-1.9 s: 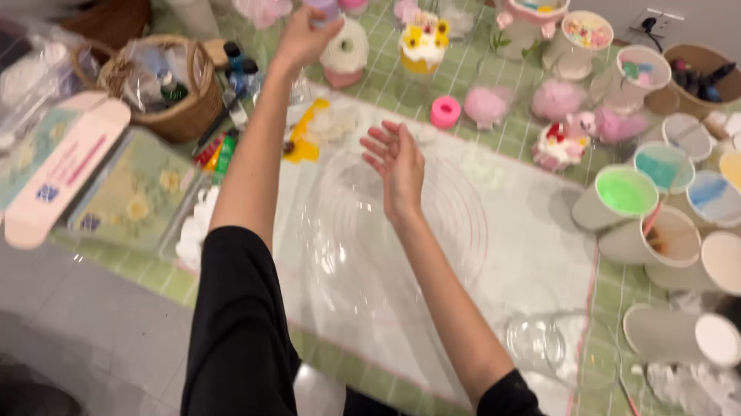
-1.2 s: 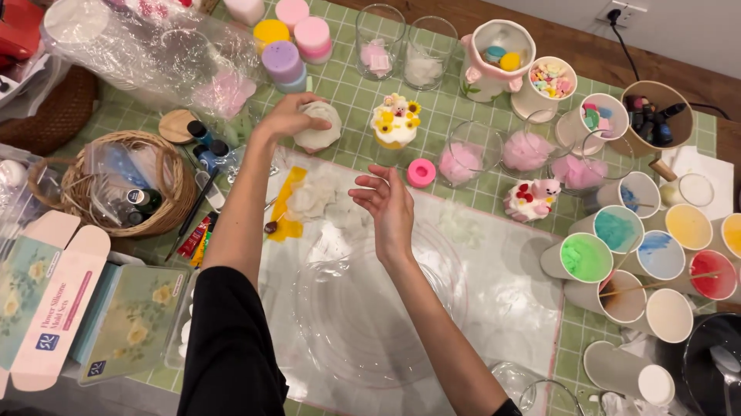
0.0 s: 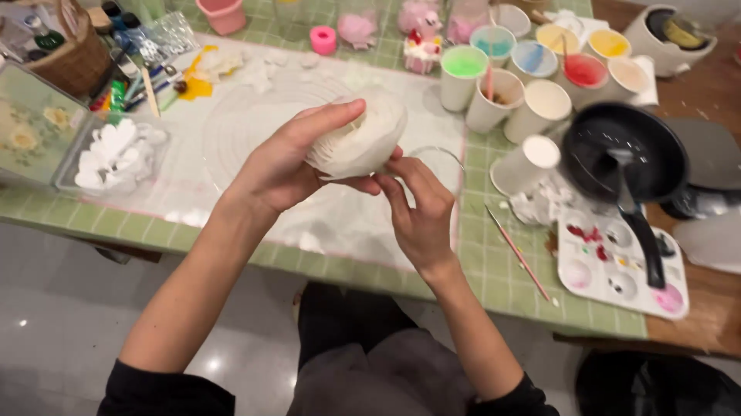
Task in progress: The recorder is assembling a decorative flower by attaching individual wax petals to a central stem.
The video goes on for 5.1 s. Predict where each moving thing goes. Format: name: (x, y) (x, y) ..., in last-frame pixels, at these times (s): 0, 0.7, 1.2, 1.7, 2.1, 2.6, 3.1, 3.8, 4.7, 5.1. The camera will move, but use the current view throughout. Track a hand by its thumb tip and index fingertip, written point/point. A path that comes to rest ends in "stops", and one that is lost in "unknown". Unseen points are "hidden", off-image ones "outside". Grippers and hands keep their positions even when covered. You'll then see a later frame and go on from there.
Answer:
white wax flower with green stem: (359, 136) (509, 198) (526, 189) (504, 189) (498, 194) (499, 196) (490, 196) (483, 199) (498, 216) (498, 219)
left hand: (354, 103)/(389, 122) (533, 177)/(532, 178) (425, 179)/(434, 175) (445, 234)/(446, 223) (469, 234)/(467, 219) (433, 227)/(437, 218) (432, 225)/(436, 217) (454, 226)/(452, 212) (442, 210)/(452, 189) (477, 221)/(472, 192)
right hand: (381, 176)/(386, 160) (491, 223)/(490, 216) (502, 211)/(497, 200) (483, 213)/(480, 202) (481, 219)/(479, 210) (473, 217)/(473, 202) (470, 217)/(468, 205) (474, 220)/(473, 208) (494, 232)/(497, 222) (488, 234)/(494, 221)

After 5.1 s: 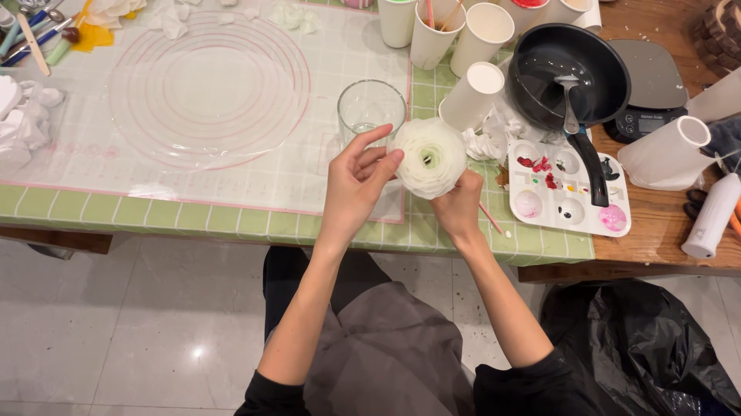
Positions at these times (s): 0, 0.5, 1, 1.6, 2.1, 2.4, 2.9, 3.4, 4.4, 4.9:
white wax flower with green stem: (428, 157) (435, 154) (434, 164) (436, 130) (461, 121) (462, 125) (466, 131) (461, 138) (445, 120) (458, 112)
left hand: (399, 156)/(393, 126) (412, 170)/(404, 129) (399, 154)/(408, 126) (401, 119)/(407, 104) (429, 147)/(445, 123) (427, 161)/(436, 147) (419, 178)/(447, 160) (411, 184)/(432, 166) (435, 177)/(456, 154) (443, 153)/(449, 121)
right hand: (420, 174)/(425, 160) (422, 167)/(435, 147) (409, 170)/(439, 128) (403, 156)/(408, 125) (433, 151)/(436, 115) (431, 158)/(435, 120) (434, 154)/(445, 121) (433, 158)/(440, 134) (425, 144)/(431, 123) (430, 135)/(440, 110)

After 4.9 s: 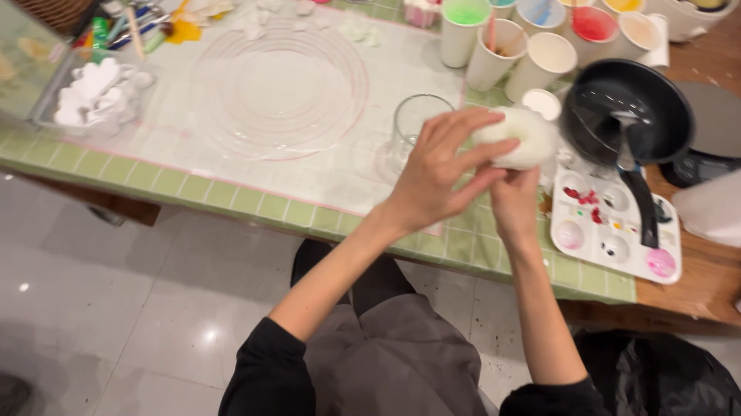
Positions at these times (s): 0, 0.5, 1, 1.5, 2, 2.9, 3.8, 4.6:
white wax flower with green stem: (518, 139) (538, 130) (524, 116) (526, 114) (539, 143) (621, 220) (696, 216) (685, 202)
thin white wax petal: hidden hidden hidden hidden outside hidden hidden (584, 79)
left hand: (502, 175)/(513, 145) outside (170, 5)/outside (188, 15)/outside outside (577, 98)/(584, 95) (582, 97)/(588, 95) (583, 69)/(572, 75)
right hand: (487, 157)/(499, 135) (495, 149)/(512, 124) (486, 141)/(496, 118) (490, 138)/(499, 117) (505, 169)/(514, 140) (581, 238)/(595, 203) (678, 239)/(669, 190) (619, 205)/(659, 172)

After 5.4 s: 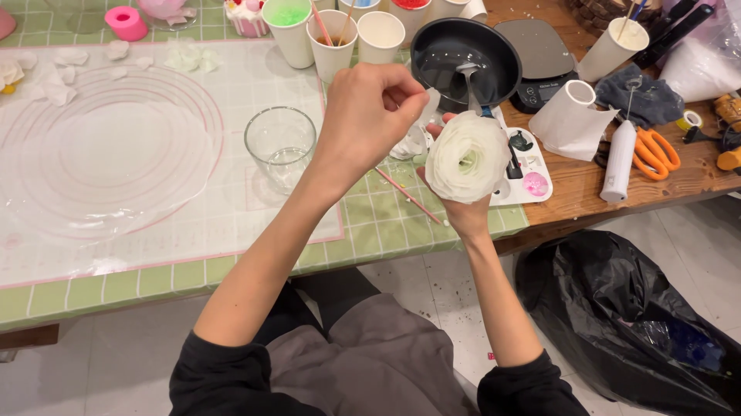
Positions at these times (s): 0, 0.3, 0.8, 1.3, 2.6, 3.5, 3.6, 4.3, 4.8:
white wax flower with green stem: (468, 157) (470, 157) (479, 137) (477, 136) (458, 109) (440, 87) (445, 88) (460, 88) (447, 104)
thin white wax petal: (430, 106) (434, 113) (445, 97) (444, 94) (380, 71) (378, 57) (379, 54) (390, 79) (386, 57)
left hand: (421, 95)/(416, 97) (426, 102)/(423, 107) (436, 93)/(433, 106) (430, 90)/(428, 95) (366, 62)/(372, 73) (366, 52)/(382, 52) (367, 49)/(381, 49) (376, 73)/(393, 74) (371, 44)/(392, 47)
right hand: (415, 174)/(455, 121) (416, 170)/(450, 116) (452, 171)/(448, 116) (451, 176)/(454, 113) (431, 138)/(444, 104) (449, 120)/(476, 74) (443, 122)/(454, 78) (428, 122)/(449, 84) (424, 145)/(450, 89)

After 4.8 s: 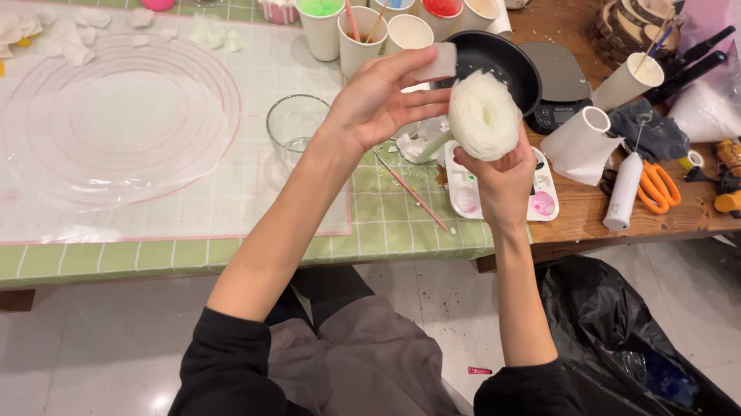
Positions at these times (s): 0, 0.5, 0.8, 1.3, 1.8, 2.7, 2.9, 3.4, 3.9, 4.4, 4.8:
white wax flower with green stem: (483, 116) (499, 125) (498, 133) (512, 145) (514, 151) (504, 171) (504, 170) (496, 173) (464, 170) (368, 165) (364, 166)
thin white wax petal: (434, 62) (472, 67) (485, 86) (491, 107) (497, 116) (468, 139) (466, 136) (457, 141) (426, 148) (327, 154) (322, 152)
left hand: (423, 48)/(440, 54) (469, 48)/(463, 64) (479, 84)/(469, 101) (489, 107)/(473, 117) (494, 116)/(488, 125) (469, 144)/(472, 136) (472, 145)/(472, 131) (457, 149)/(461, 135) (427, 152)/(432, 143) (322, 153)/(330, 146) (310, 153)/(318, 146)
right hand: (454, 153)/(487, 102) (478, 153)/(482, 104) (475, 157)/(483, 109) (467, 165)/(487, 125) (468, 173)/(491, 136) (462, 186)/(490, 142) (464, 183)/(486, 140) (463, 182)/(471, 158) (432, 183)/(435, 164) (347, 184)/(349, 160) (336, 186)/(338, 165)

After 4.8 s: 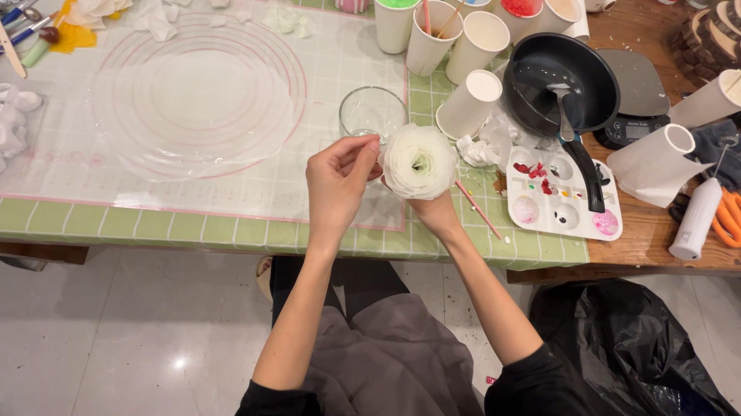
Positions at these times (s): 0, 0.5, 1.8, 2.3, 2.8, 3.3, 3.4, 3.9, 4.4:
white wax flower with green stem: (419, 163) (437, 156) (538, 126) (563, 134) (567, 125) (567, 123) (564, 124) (560, 125) (556, 136)
thin white wax petal: (383, 146) (403, 144) (500, 115) (516, 119) hidden hidden hidden hidden hidden
left hand: (372, 145)/(380, 139) (398, 139)/(402, 135) (496, 138)/(487, 101) (512, 148)/(510, 140) (514, 166)/(530, 128) (515, 179)/(528, 144) (512, 177)/(525, 143) (505, 177)/(517, 137) (492, 181)/(515, 145)
right hand: (388, 181)/(392, 159) (401, 173)/(401, 151) (564, 186)/(505, 103) (563, 196)/(582, 80) (538, 165)/(532, 105) (525, 164)/(536, 101) (523, 165)/(534, 108) (521, 163)/(533, 105) (512, 168)/(528, 115)

